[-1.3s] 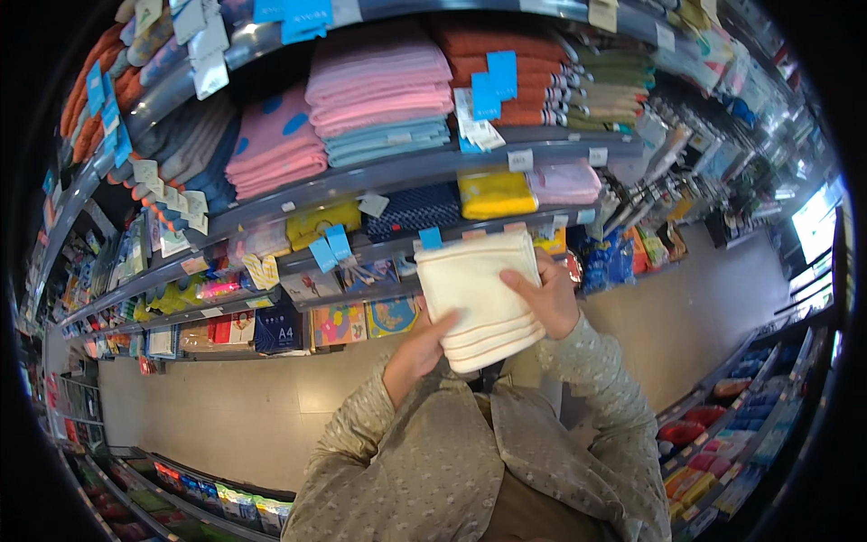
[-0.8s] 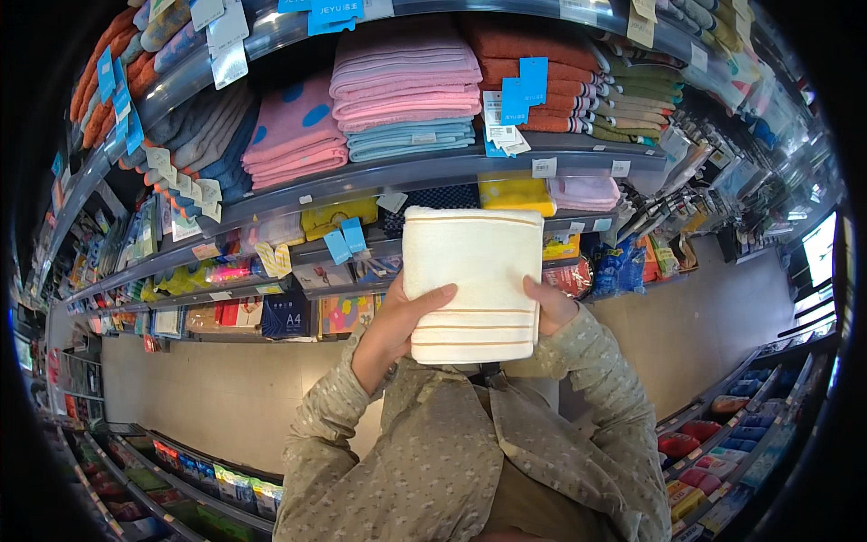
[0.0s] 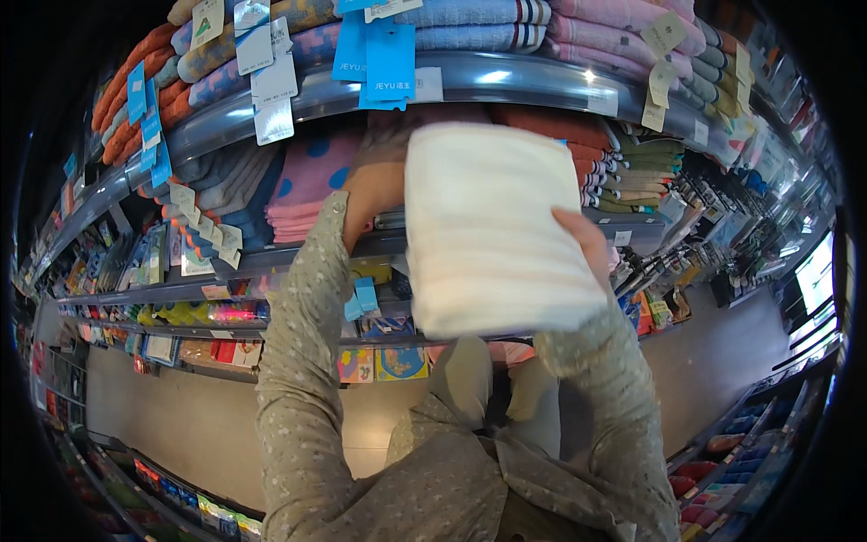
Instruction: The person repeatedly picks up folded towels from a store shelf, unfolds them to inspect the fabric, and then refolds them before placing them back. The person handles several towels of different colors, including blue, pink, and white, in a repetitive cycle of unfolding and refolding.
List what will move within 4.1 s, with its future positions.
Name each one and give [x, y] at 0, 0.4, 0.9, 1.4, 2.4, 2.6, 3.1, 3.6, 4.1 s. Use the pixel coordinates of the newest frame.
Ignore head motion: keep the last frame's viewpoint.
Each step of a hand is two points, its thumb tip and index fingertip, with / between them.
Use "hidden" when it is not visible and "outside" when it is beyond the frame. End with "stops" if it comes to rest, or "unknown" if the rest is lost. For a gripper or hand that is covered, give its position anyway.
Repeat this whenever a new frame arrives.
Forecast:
white towel with tan stripes: [497, 230] [416, 128] [427, 125] [431, 130] [447, 127] [461, 129] stops
left hand: [432, 163]/[435, 137] [432, 158]/[436, 147] [387, 131]/[394, 127] [399, 121]/[383, 106] [412, 119]/[403, 110] [459, 122]/[442, 100] [486, 165]/[482, 117] [484, 170]/[485, 120] [486, 173]/[483, 123]
right hand: [560, 211]/[517, 198] [464, 83]/[442, 88] [456, 84]/[454, 73] [457, 79]/[463, 63] [439, 206]/[438, 188] [494, 312]/[493, 301] [567, 300]/[568, 294] [683, 130]/[679, 127] [678, 127]/[676, 123]

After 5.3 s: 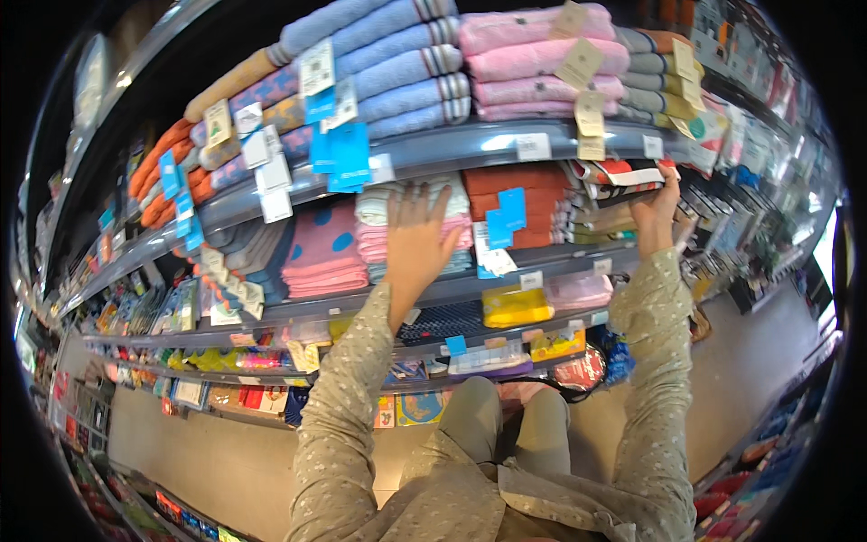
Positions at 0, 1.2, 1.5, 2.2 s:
red, black and white patterned towel: [620, 176] [529, 433] [518, 420] [517, 410]
left hand: [456, 228]/[443, 188] [516, 438]/[516, 397] [477, 402]/[497, 397] [458, 356]/[480, 359]
right hand: [656, 165]/[644, 156] [533, 438]/[539, 412] [546, 424]/[546, 410] [592, 437]/[582, 420]

